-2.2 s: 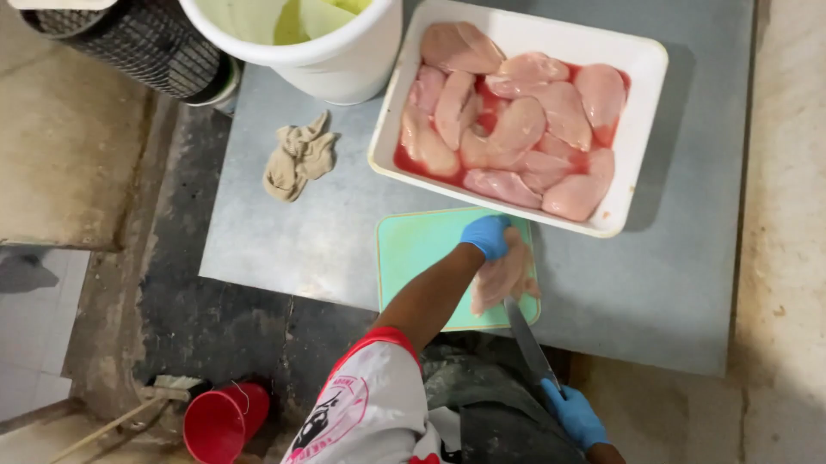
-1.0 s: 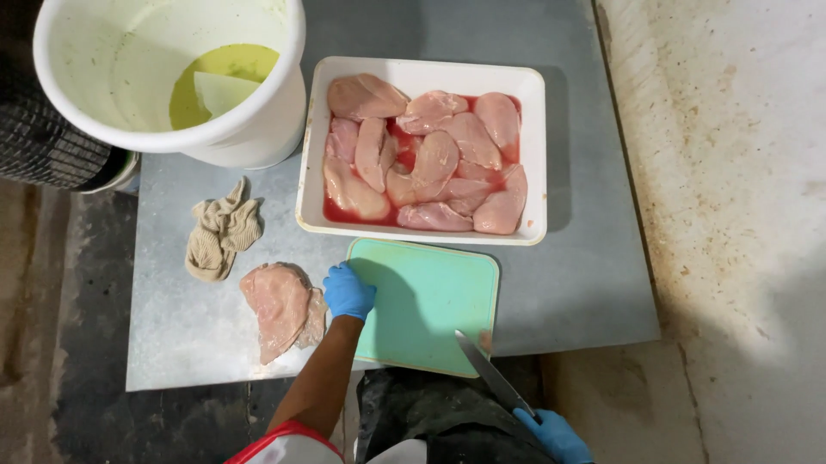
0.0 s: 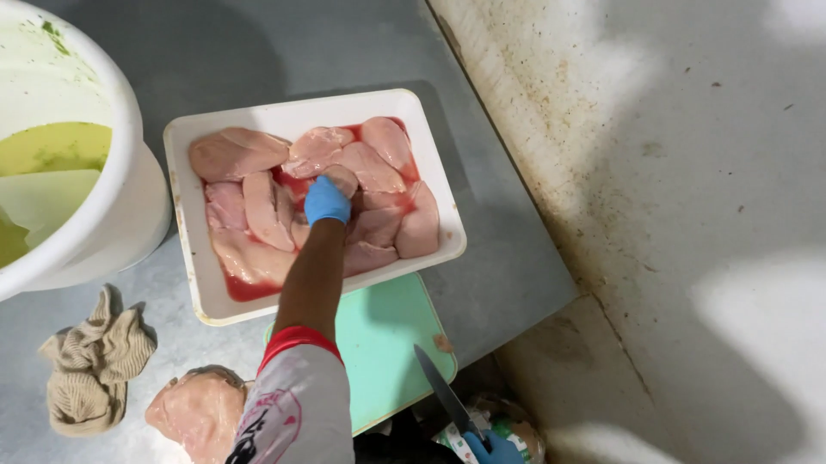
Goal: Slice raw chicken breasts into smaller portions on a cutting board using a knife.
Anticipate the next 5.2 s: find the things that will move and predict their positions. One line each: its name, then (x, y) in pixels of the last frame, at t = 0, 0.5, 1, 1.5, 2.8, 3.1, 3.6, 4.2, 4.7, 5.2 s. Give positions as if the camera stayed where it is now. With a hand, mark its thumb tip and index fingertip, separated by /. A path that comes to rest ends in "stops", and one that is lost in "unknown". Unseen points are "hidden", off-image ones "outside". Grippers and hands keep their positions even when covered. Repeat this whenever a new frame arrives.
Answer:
kitchen knife: (448, 397) (469, 383) (477, 402) (468, 408) (411, 394) (409, 403) (482, 414) (454, 377) (435, 384) (421, 403)
raw chicken breast: (336, 193) (294, 213) (372, 320) (376, 357) (377, 366) (363, 385) (357, 346) stops
small chicken strip: hidden hidden hidden hidden (332, 384) (292, 417) (437, 334) stops
left hand: (337, 197)/(327, 186) (305, 198)/(297, 218) (359, 322)/(357, 310) (387, 398)/(398, 362) (352, 389)/(351, 388) (324, 433)/(314, 416) (429, 378)/(431, 335) (449, 350)/(442, 315) (443, 350)/(438, 315) (442, 348)/(440, 314)
right hand: (466, 432)/(478, 453) (485, 416)/(487, 433) (488, 440)/(489, 445) (477, 448)/(488, 448) (427, 430)/(437, 424) (420, 452)/(430, 425) (479, 440)/(483, 422) (465, 414)/(455, 440) (445, 407)/(443, 433) (450, 440)/(439, 448)

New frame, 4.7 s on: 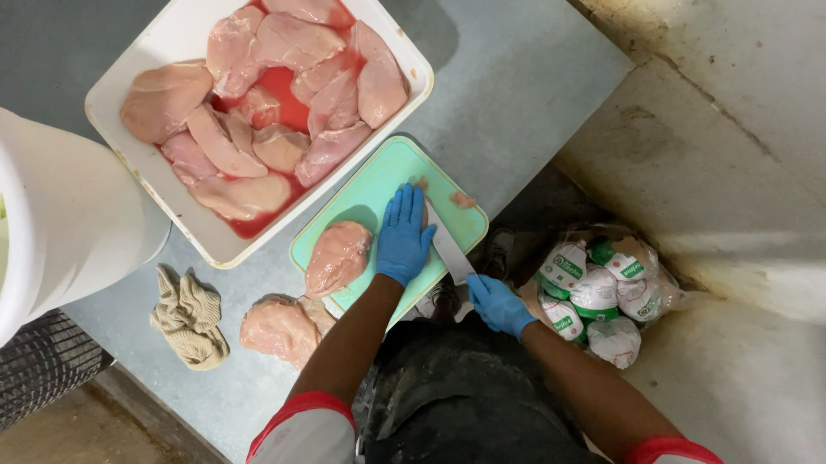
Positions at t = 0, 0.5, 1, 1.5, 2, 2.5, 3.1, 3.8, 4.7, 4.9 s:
kitchen knife: (453, 255) (461, 272) (469, 286) (478, 288) (456, 259) (457, 276) (457, 262) (446, 247) (480, 246) (492, 246)
left hand: (437, 224)/(420, 190) (440, 222)/(425, 189) (435, 220)/(417, 188) (422, 230)/(423, 230) (417, 213)/(414, 201) (418, 207)/(418, 197) (414, 201)/(412, 192) (413, 199)/(410, 190) (422, 204)/(415, 193) (422, 217)/(415, 201)
right hand: (469, 273)/(475, 295) (500, 295)/(490, 304) (492, 305)/(500, 329) (507, 317)/(509, 325) (474, 285)/(481, 309) (486, 295)/(487, 322) (480, 292)/(485, 314) (462, 276)/(463, 298) (494, 275)/(495, 295) (507, 275)/(509, 294)

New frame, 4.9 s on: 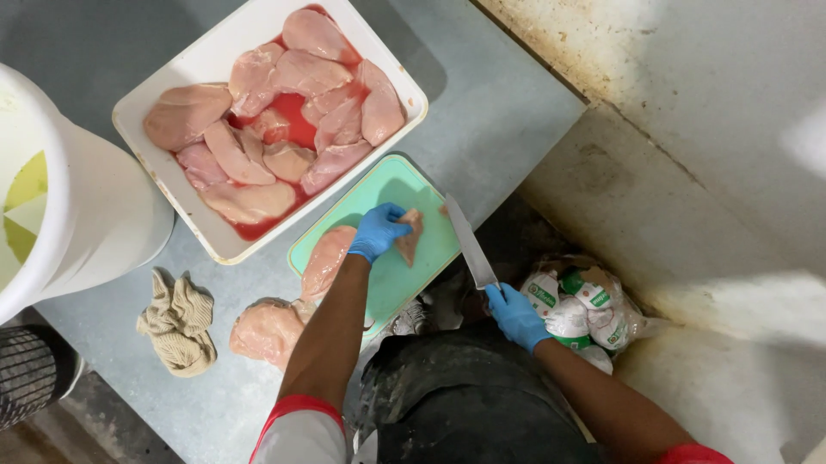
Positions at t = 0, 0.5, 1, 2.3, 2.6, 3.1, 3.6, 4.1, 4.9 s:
kitchen knife: (475, 256) (447, 254) (445, 254) (453, 235) (463, 232) (458, 241) (444, 245) (437, 233) (414, 246)
raw chicken breast: (327, 262) (327, 262) (327, 262) (334, 249) (340, 242) (389, 237) (388, 234) stops
small chicken strip: (409, 236) (397, 247) (397, 244) (250, 317) stops
left hand: (411, 229)/(404, 216) (391, 238)/(385, 230) (388, 236)/(384, 230) (350, 256)/(322, 215) (341, 256)/(327, 215) (384, 297)/(372, 257) (411, 242)/(403, 205) (409, 239)/(404, 203) (411, 235)/(404, 199)
right hand: (489, 283)/(491, 302) (470, 283)/(482, 289) (469, 278)/(482, 282) (472, 266)/(490, 263) (477, 267)/(493, 269) (480, 267)/(484, 283) (467, 266)/(475, 292) (463, 245)/(471, 265) (430, 251)/(451, 271)

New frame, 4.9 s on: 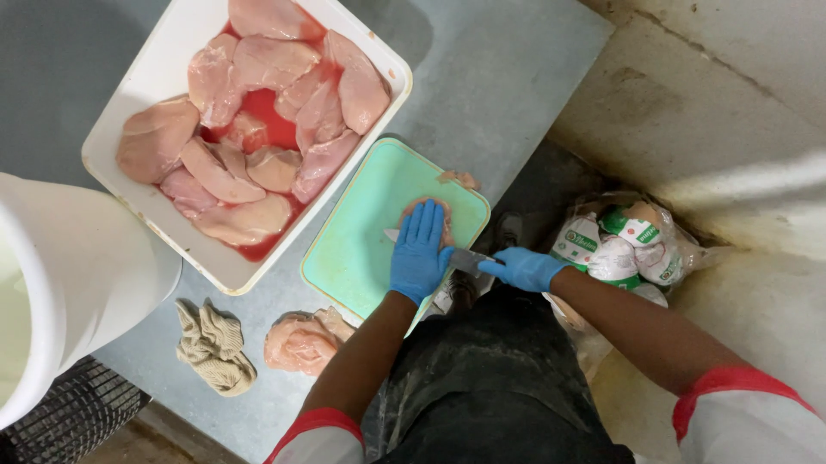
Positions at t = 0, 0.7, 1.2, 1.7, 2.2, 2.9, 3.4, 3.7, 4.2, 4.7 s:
kitchen knife: (460, 259) (469, 319) (521, 251) (520, 237) (501, 275) (470, 259) (467, 273) (453, 276) (450, 302) (455, 328)
raw chicken breast: (425, 233) (431, 238) (437, 236) (439, 237) (438, 256) (424, 259) (422, 257) (423, 258) (423, 258) (427, 266)
thin chicken slice: hidden hidden (434, 240) (327, 392) (296, 371) stops
left hand: (454, 246)/(441, 209) (432, 233)/(446, 201) (427, 239)/(434, 235) (318, 393)/(322, 368) (462, 292)/(450, 255) (454, 285)/(444, 245) (450, 280)/(445, 245) (451, 280)/(446, 245) (453, 279)/(446, 242) (430, 256)/(440, 228)
right hand: (479, 264)/(504, 280) (507, 328)/(522, 333) (543, 282)/(553, 276) (536, 272)/(548, 274) (524, 303)/(534, 330) (493, 273)/(517, 295) (488, 286)/(516, 304) (469, 283)/(496, 300) (466, 310)/(492, 326) (483, 338)/(511, 350)

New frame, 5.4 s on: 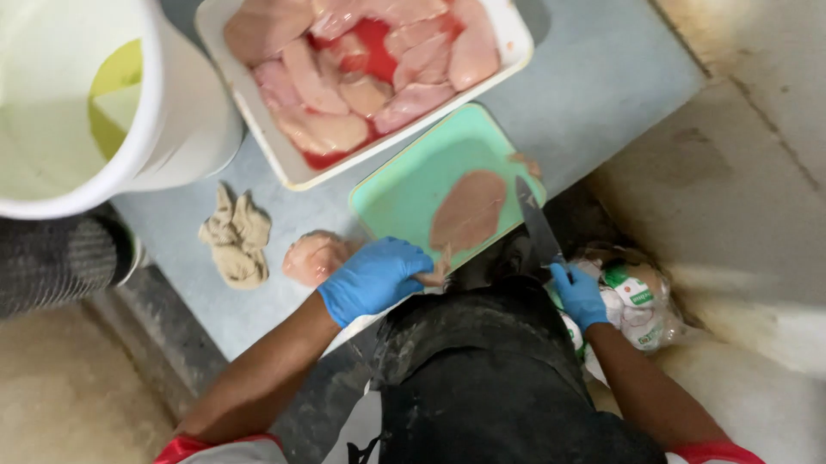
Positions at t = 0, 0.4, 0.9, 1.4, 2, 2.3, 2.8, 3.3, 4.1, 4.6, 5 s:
kitchen knife: (541, 232) (545, 243) (526, 256) (515, 237) (496, 237) (496, 252) (466, 253) (467, 286) (548, 256) (539, 248) (525, 246)
raw chicken breast: (467, 211) (467, 211) (479, 225) (472, 221) (471, 218) (472, 218) (471, 216) (464, 224) stops
thin chicken slice: (430, 272) (341, 292) (321, 279) (321, 279) (321, 279) (321, 279) (321, 279) (321, 279) (321, 279) (321, 279) hidden
thin chicken slice: hidden hidden hidden hidden hidden hidden hidden hidden (439, 263) (416, 259) (335, 298)
left hand: (426, 284)/(430, 275) (335, 273)/(326, 249) (494, 256)/(494, 213) (483, 255)/(488, 214) (481, 247)/(489, 213) (481, 249)/(489, 214) (482, 247)/(492, 210) (472, 233)/(488, 206) (430, 268)/(449, 255) (406, 297)/(412, 284) (333, 280)/(326, 259)
right hand: (551, 267)/(557, 274) (557, 274)/(559, 293) (539, 280)/(543, 313) (526, 254)/(540, 286) (505, 250)/(525, 278) (507, 268)/(526, 296) (476, 264)/(492, 288) (481, 293)/(500, 321) (562, 286)/(566, 298) (546, 283)/(562, 283) (539, 281)/(544, 296)

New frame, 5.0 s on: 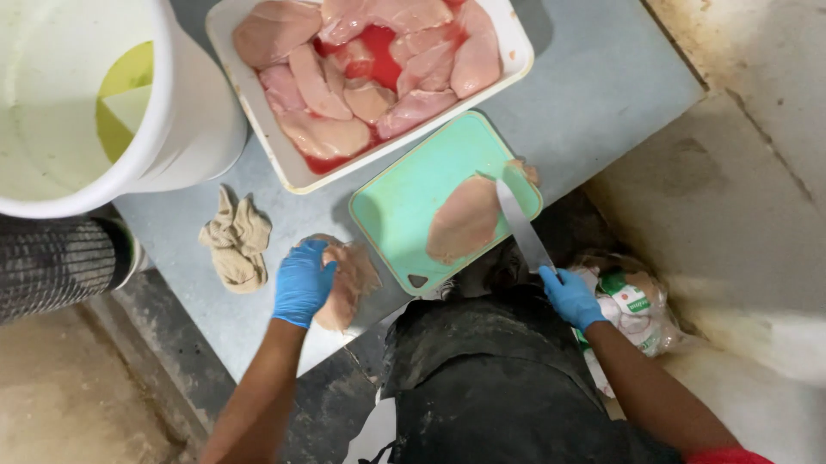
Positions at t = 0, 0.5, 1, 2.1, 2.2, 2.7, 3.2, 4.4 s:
kitchen knife: (527, 236) (550, 246) (538, 239) (543, 223) (539, 224) (539, 218) (541, 218) (508, 232)
raw chicken breast: (463, 219) (475, 229) (434, 264) (302, 255) stops
thin chicken slice: (336, 284) (316, 270) (316, 270) hidden hidden hidden hidden hidden
long raw chicken breast: (324, 135) (324, 135) (324, 135) (307, 109) (302, 104) (280, 50) (294, 94) (414, 202)
left hand: (334, 264)/(328, 244) (496, 203)/(500, 197) (431, 275)/(444, 265) (325, 126)/(326, 99) (322, 132)/(322, 107) (288, 89)/(288, 76) (296, 120)/(282, 116) (412, 211)/(397, 190)
right hand: (540, 270)/(544, 286) (558, 279)/(556, 299) (545, 273)/(547, 285) (549, 258)/(552, 275) (545, 258)/(547, 280) (546, 253)/(555, 265) (551, 252)/(555, 261) (521, 263)/(538, 264)

